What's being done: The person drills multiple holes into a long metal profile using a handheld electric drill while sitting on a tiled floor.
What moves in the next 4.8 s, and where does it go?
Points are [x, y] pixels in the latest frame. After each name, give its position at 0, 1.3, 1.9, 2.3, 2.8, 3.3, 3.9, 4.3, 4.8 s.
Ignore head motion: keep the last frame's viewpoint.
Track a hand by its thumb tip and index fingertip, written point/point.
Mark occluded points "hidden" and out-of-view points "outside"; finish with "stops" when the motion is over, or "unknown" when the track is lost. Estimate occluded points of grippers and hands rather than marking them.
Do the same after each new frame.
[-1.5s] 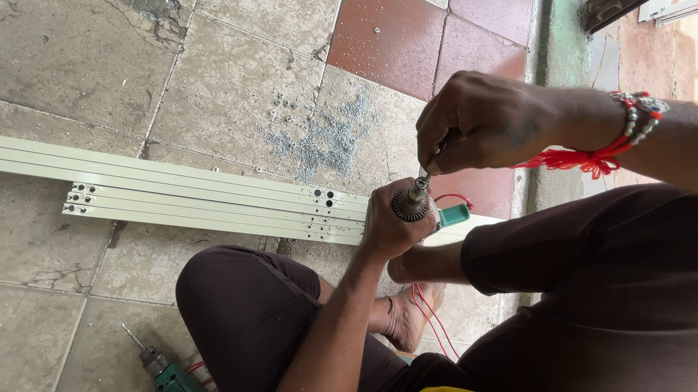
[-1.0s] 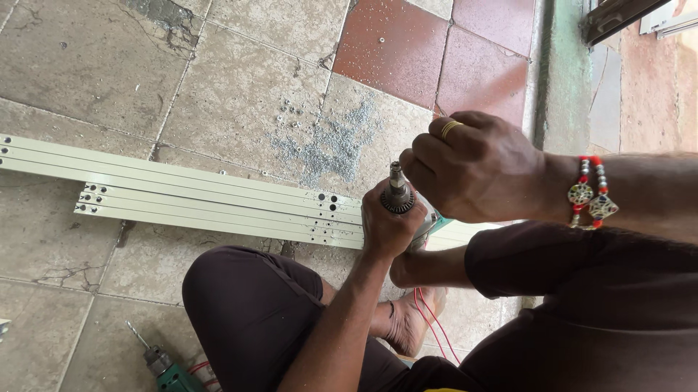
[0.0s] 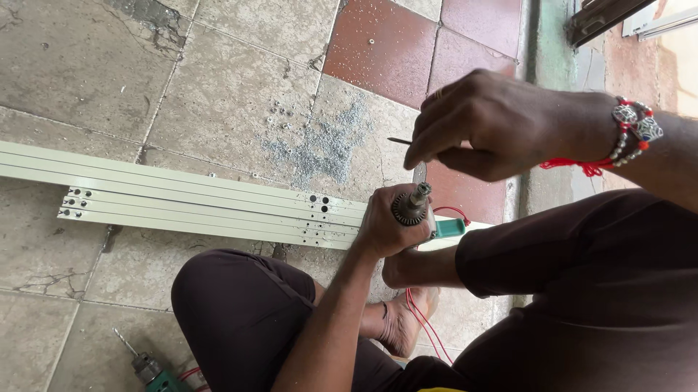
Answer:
thin dark metal pin: [401, 142] [411, 173] [412, 166] [417, 171] [419, 157] [415, 166] [419, 151] [420, 78] [363, 171]
left hand: [427, 221]/[425, 205] [430, 225]/[423, 212] [429, 221]/[422, 213] [431, 225]/[423, 213] [431, 220]/[422, 210] [431, 223]/[423, 211] [429, 221]/[422, 211] [434, 230]/[433, 204] [437, 234]/[438, 204]
right hand: [427, 146]/[403, 152] [437, 197]/[427, 184] [435, 196]/[421, 184] [443, 189]/[426, 183] [453, 168]/[435, 159] [444, 188]/[424, 181] [446, 164]/[424, 172] [426, 117]/[413, 110] [416, 154]/[391, 139]

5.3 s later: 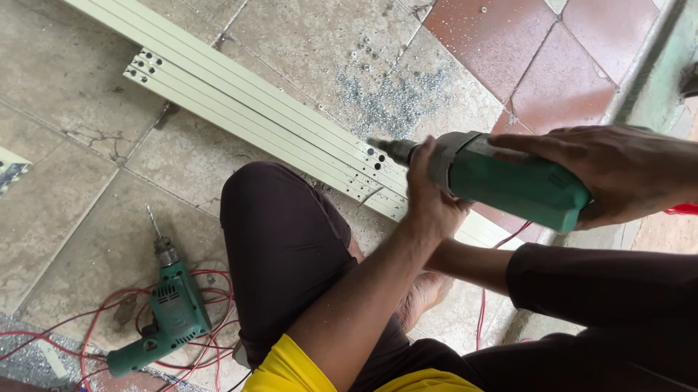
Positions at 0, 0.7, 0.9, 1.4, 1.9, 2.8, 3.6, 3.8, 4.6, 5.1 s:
green electric drill with a stubby bit: [496, 177] [469, 171] [469, 166] [456, 159] [462, 156] [468, 171] [453, 159] [447, 166] [469, 161] [433, 144]
thin dark metal pin: [372, 195] [372, 195] [372, 195] [372, 195] [382, 197] [382, 42] stops
left hand: [433, 140]/[456, 143] [407, 150]/[437, 154] [405, 146]/[439, 151] [404, 170]/[408, 179] [374, 196]/[367, 198] [383, 108]/[358, 111] [394, 147]/[426, 138] [389, 152]/[423, 136] [404, 150]/[438, 138] [383, 147]/[424, 125]
right hand: [551, 234]/[493, 146] [507, 207]/[470, 142] [506, 202]/[470, 137] [501, 195]/[469, 125] [499, 196]/[461, 126] [502, 214]/[464, 145] [485, 193]/[456, 128] [477, 199]/[448, 130] [490, 189]/[459, 135] [464, 179]/[429, 118]

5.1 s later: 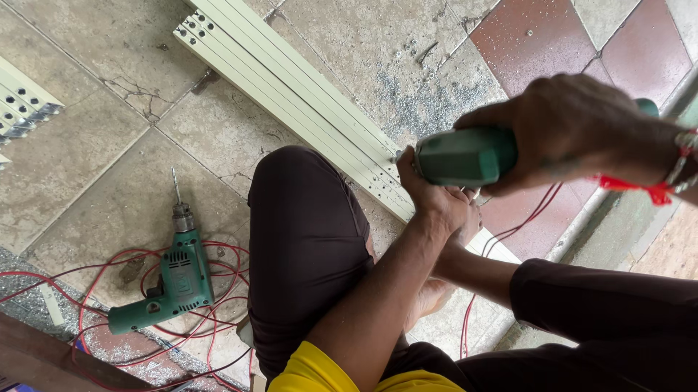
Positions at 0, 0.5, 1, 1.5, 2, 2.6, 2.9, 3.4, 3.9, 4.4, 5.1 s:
green electric drill with a stubby bit: [460, 157] [489, 165] [428, 167] [460, 152] [431, 160] [456, 161] [455, 163] [468, 133] [470, 164] [460, 132] [465, 152]
left hand: [407, 152]/[450, 137] [425, 150]/[457, 146] [402, 153]/[440, 138] [407, 145]/[444, 139] [394, 148]/[435, 129] [424, 150]/[437, 141] [405, 148]/[448, 134] [407, 134]/[445, 129] [412, 148]/[441, 145] [402, 137]/[438, 127] [407, 144]/[439, 140]
right hand: [491, 193]/[464, 130] [516, 199]/[493, 133] [487, 211]/[457, 155] [505, 189]/[479, 131] [479, 192]/[457, 146] [501, 191]/[481, 134] [494, 197]/[469, 135] [493, 161]/[472, 100] [494, 194]/[469, 128] [486, 162]/[465, 100] [491, 186]/[470, 124]

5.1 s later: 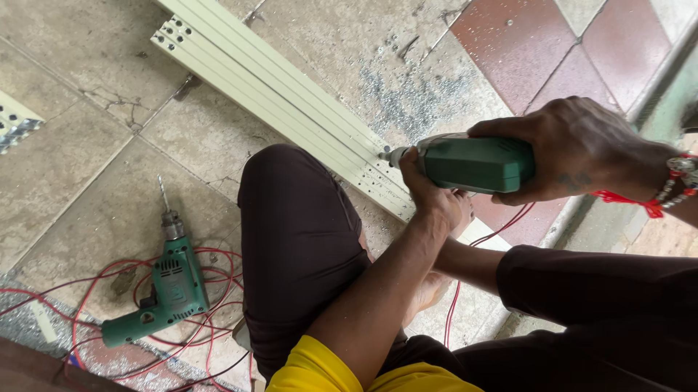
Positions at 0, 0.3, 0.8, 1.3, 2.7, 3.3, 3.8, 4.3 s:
green electric drill with a stubby bit: [469, 163] [471, 162] [495, 156] [492, 176] [468, 187] [474, 162] [484, 179] [450, 191]
left hand: [409, 155]/[440, 149] [411, 153]/[437, 146] [428, 150]/[458, 147] [430, 163]/[459, 163] [411, 172]/[446, 159] [411, 163]/[446, 154] [420, 165]/[447, 162] [400, 176]/[440, 157]
right hand: [498, 200]/[475, 137] [495, 198]/[475, 131] [528, 195]/[501, 123] [517, 211]/[490, 145] [505, 228]/[472, 157] [510, 194]/[487, 129] [516, 209]/[492, 148] [492, 228]/[458, 165]

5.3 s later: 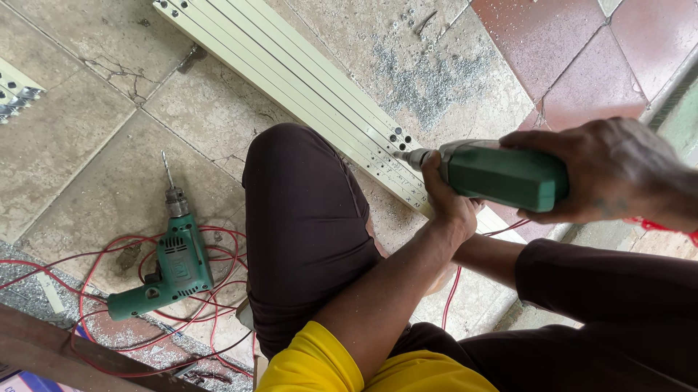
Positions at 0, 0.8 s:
green electric drill with a stubby bit: [496, 174] [467, 149]
left hand: [429, 155]/[459, 152] [411, 152]/[455, 134]
right hand: [530, 210]/[508, 145] [507, 188]/[477, 115]

